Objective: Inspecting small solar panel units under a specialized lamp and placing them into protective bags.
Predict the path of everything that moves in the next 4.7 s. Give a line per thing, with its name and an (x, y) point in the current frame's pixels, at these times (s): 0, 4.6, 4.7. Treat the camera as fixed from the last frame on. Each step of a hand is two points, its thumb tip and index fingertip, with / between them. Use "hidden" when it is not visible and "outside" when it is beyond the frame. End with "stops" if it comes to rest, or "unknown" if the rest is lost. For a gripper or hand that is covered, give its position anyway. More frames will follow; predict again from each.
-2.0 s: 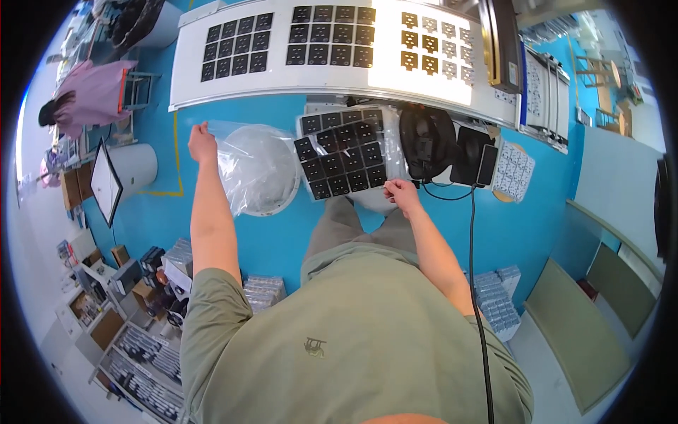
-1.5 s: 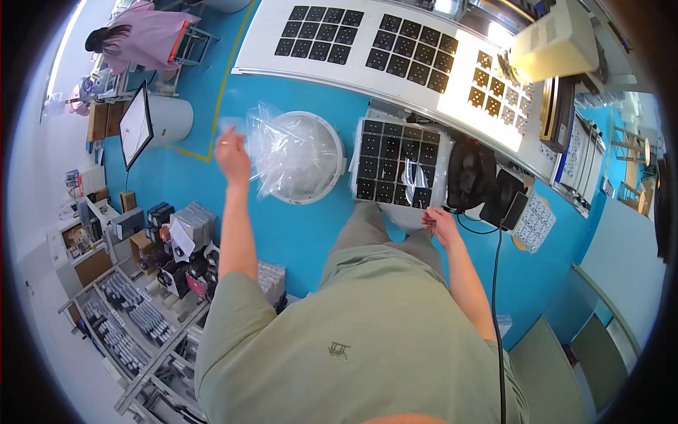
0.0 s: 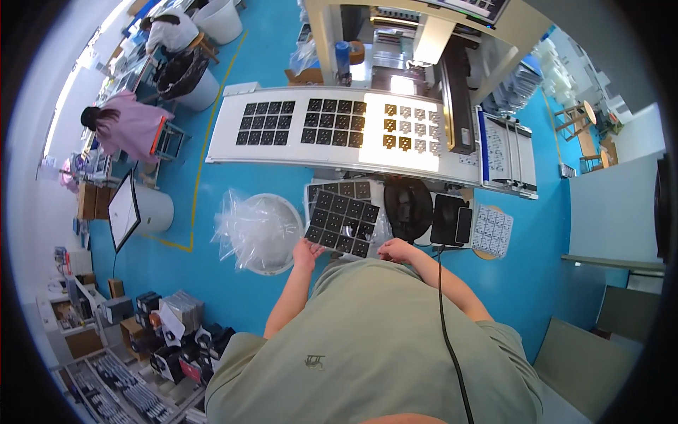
sheet of black square panels: (342, 224) (333, 220) (327, 218)
left hand: (306, 237)/(311, 236) (288, 224)/(295, 219) (284, 221)/(291, 217)
right hand: (378, 251)/(378, 255) (598, 374)/(599, 355) (578, 272)/(565, 264)

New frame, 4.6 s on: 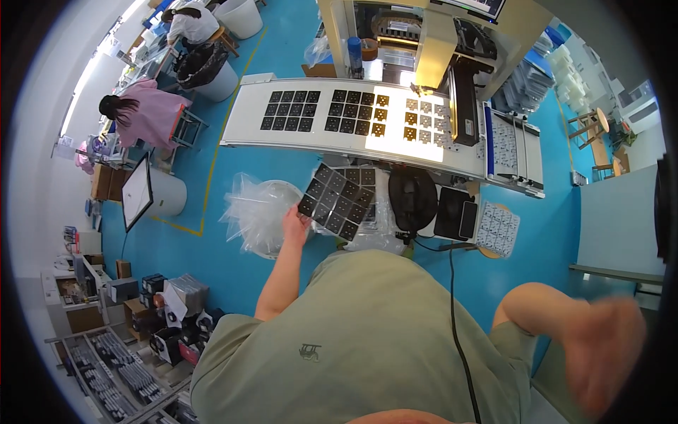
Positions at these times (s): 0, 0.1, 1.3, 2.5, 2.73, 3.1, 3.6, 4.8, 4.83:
sheet of black square panels: (336, 201) (330, 198) (214, 94) (246, 115) (251, 111) stops
left hand: (294, 205)/(301, 202) (290, 202)/(297, 199) (193, 113)/(197, 107) (223, 129)/(226, 132) (223, 138)/(220, 143) (264, 186)/(252, 186) (348, 223)/(353, 203) (349, 232)/(346, 217) (349, 232)/(346, 217)
right hand: (602, 358)/(602, 333) (575, 246)/(561, 237) (437, 281)/(438, 286) (443, 281)/(444, 288) (442, 279)/(443, 286) (431, 273)/(432, 280) (423, 255)/(425, 262) (420, 258)/(424, 264) (419, 259)/(424, 264)

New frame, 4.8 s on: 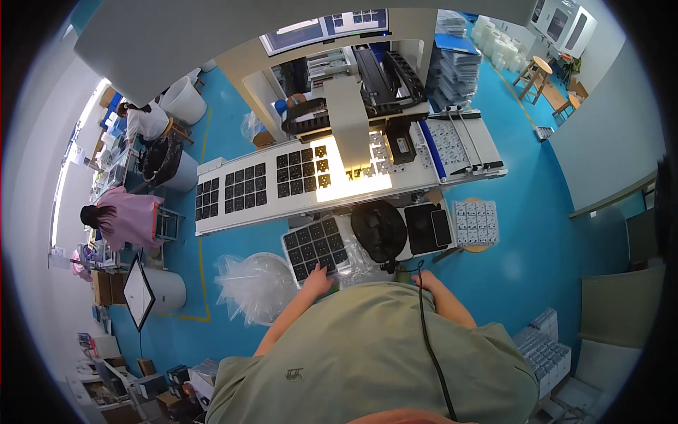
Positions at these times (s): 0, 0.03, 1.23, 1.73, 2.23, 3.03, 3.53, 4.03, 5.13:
white patterned panel sheet: (448, 145) (448, 145) (448, 145) (448, 145) (448, 145) (448, 145) (448, 145) (463, 141) (486, 210)
left hand: (332, 281)/(325, 268) (332, 280)/(325, 269) (333, 284)/(326, 269) (333, 285)/(325, 270) (334, 285)/(325, 270) (329, 281)/(317, 272) (334, 306)/(322, 302) (334, 311)/(323, 309) (334, 300)/(325, 297)
right hand: (410, 280)/(417, 283) (410, 281)/(417, 283) (410, 281)/(417, 283) (412, 283)/(418, 285) (413, 282)/(418, 287) (469, 236)/(469, 243) (491, 159)/(495, 157) (481, 152)/(488, 154) (500, 229)/(499, 227)

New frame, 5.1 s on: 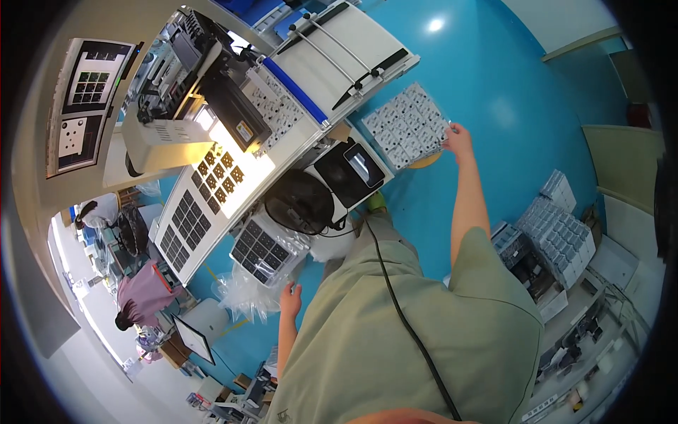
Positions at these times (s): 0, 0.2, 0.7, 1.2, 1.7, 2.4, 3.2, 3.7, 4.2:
left hand: (299, 286)/(293, 283) (300, 292)/(294, 289) (299, 292)/(292, 289) (304, 278)/(292, 272) (293, 258)/(275, 243) (289, 261)/(281, 247) (293, 258)/(284, 253) (291, 257)/(288, 256) (294, 258)/(291, 258)
right hand: (446, 129)/(444, 125) (441, 142)/(440, 136) (445, 140)/(445, 136) (400, 208)/(403, 213) (336, 247)/(341, 240) (311, 243)/(309, 238) (298, 247)/(297, 247) (299, 237)/(301, 234) (298, 250)/(301, 253)

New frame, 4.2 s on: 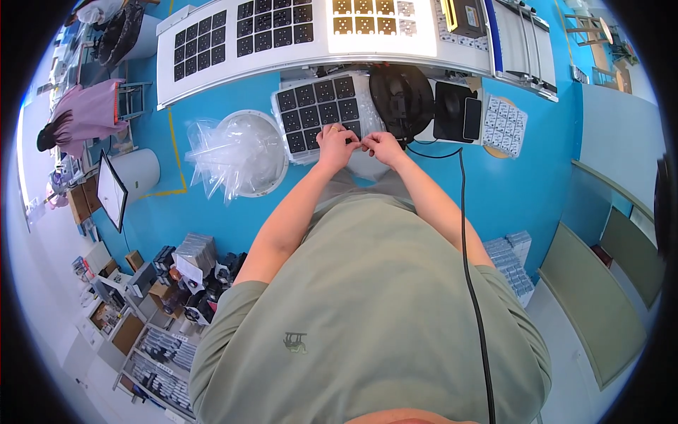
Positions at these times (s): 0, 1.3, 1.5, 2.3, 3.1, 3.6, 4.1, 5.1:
sheet of black square panels: (319, 113) (323, 116) (325, 117) (320, 121) (327, 129) (321, 131) (323, 129) (308, 113)
clear plastic film: (319, 113) (326, 125) (322, 119) (248, 123) (211, 155) (215, 157) (217, 164) hidden
left hand: (357, 146)/(354, 144) (316, 106)/(309, 107) (300, 97)/(291, 100) (214, 106)/(211, 109) (192, 172)/(194, 168) (232, 175)/(230, 173) (288, 162)/(301, 158) (268, 138)/(277, 131)
right hand: (364, 141)/(363, 145) (361, 144)/(363, 152) (362, 145)/(365, 151) (366, 144)/(368, 151) (379, 150)/(379, 156) (374, 151)/(374, 154) (372, 147)/(369, 154) (395, 133)/(393, 143)

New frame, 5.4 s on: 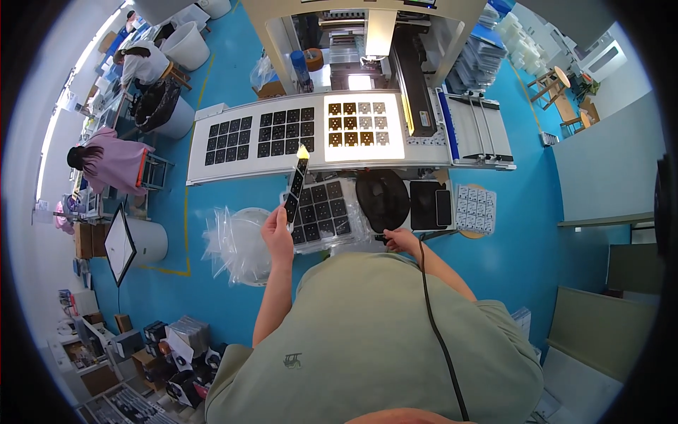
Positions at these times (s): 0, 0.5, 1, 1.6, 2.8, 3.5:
sheet of black square panels: (297, 189) (312, 197) (314, 196) (316, 198) (320, 200) (321, 204)
left hand: (281, 210)/(287, 203) (288, 203)/(290, 194) (294, 206)/(298, 197) (295, 206)/(299, 197) (297, 207)/(301, 199) (299, 211)/(303, 202)

